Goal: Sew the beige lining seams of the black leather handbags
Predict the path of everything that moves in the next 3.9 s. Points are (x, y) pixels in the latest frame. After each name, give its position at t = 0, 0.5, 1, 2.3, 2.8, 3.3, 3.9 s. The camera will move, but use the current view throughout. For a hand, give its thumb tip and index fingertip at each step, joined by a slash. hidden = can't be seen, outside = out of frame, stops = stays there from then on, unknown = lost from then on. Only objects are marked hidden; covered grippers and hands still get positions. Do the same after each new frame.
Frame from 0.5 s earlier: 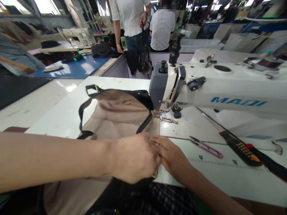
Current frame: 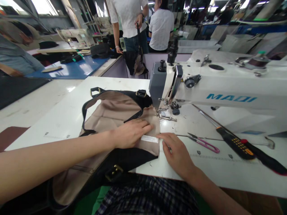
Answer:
black leather handbag with beige lining: (105, 146) (105, 144) (106, 143) (116, 131) (116, 133) (120, 132) (119, 125)
left hand: (140, 137)/(152, 129) (136, 133)/(150, 124) (135, 134)/(154, 122) (148, 175)/(143, 160) (153, 142)/(157, 128) (141, 129)/(156, 122) (144, 151)/(152, 123)
right hand: (164, 143)/(156, 138) (162, 134)/(156, 129) (157, 134)/(152, 134) (159, 142)/(150, 140) (157, 160)/(151, 163) (155, 153)/(148, 156) (153, 148)/(149, 147)

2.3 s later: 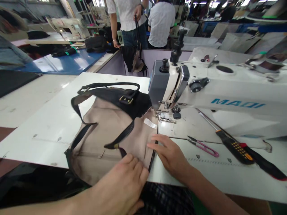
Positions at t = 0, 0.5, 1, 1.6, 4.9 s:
black leather handbag with beige lining: (112, 134) (112, 136) (117, 135) (116, 128) hidden
pink thread snips: (204, 147) (204, 147) (204, 147) (204, 147) (196, 139)
left hand: (147, 183)/(140, 166) (152, 146)/(156, 131) (139, 131)/(155, 124) (142, 156)/(151, 126) unknown
right hand: (159, 146)/(148, 144) (156, 166)/(149, 169) (154, 159)/(147, 162) (152, 153)/(148, 151) (201, 140)/(196, 136)

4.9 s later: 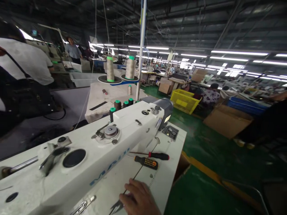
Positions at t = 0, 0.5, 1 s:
pink thread snips: (122, 202) outside hidden
right hand: (123, 202)/(121, 198) outside (146, 169)/(149, 161)

